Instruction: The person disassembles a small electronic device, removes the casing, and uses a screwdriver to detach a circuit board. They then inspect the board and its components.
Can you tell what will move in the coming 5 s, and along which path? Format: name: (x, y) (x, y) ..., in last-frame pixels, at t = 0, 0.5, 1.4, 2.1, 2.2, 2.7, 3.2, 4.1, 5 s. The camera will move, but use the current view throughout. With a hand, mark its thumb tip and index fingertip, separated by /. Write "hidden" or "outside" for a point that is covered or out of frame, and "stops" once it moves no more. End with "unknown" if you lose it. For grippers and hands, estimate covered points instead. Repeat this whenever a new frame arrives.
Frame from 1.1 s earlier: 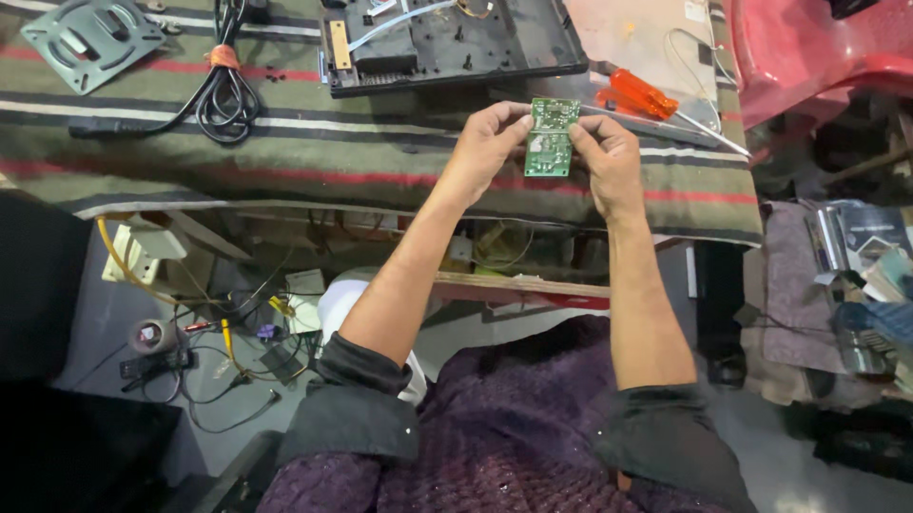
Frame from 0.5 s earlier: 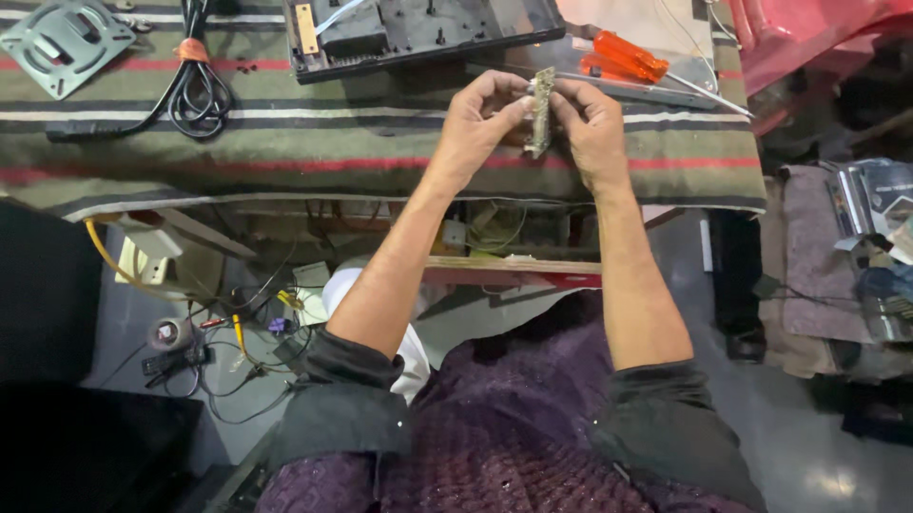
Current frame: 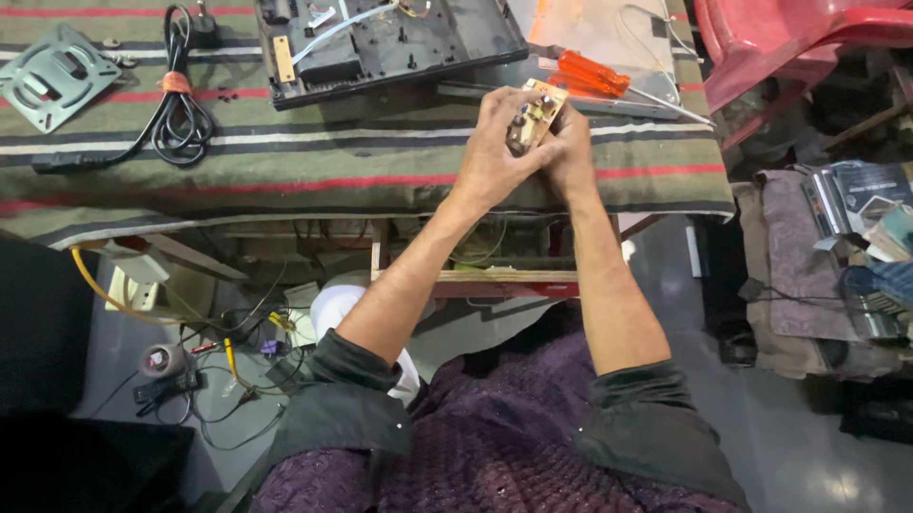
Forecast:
small circuit board: (534, 118) (513, 119) (520, 149) (514, 145) stops
left hand: (556, 149)/(536, 94) (512, 150)/(516, 93) (534, 161)/(509, 125) (515, 154)/(509, 132) stops
right hand: (528, 117)/(529, 102) (541, 114)/(536, 97) (544, 144)/(550, 137) (554, 141)/(552, 146) (552, 141)/(550, 147) (551, 140)/(549, 147) (547, 140)/(553, 150) (544, 124)/(554, 147) (560, 129)/(551, 138)

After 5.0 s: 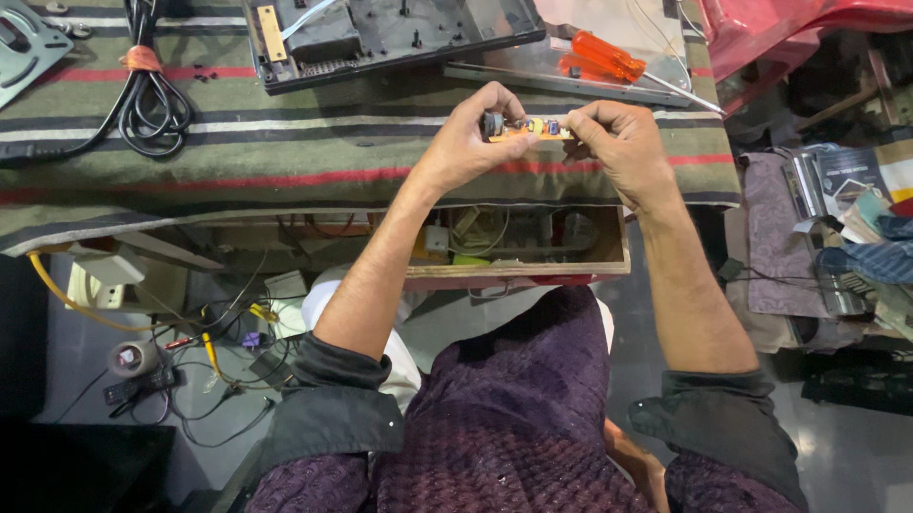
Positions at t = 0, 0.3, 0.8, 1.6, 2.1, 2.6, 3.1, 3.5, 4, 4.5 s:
left hand: (531, 142)/(514, 121) (532, 141)/(515, 120) (532, 141)/(515, 120) (545, 149)/(518, 120) (547, 150)/(518, 120) (541, 149)/(520, 121) (540, 159)/(522, 124) (535, 150)/(520, 122) stops
right hand: (574, 117)/(564, 126) (575, 117)/(564, 126) (575, 117)/(565, 125) (574, 117)/(564, 126) (573, 119)/(564, 128) (573, 123)/(566, 128) (566, 147)/(568, 142) (561, 120)/(571, 141) (572, 123)/(567, 132) (573, 122)/(568, 129)

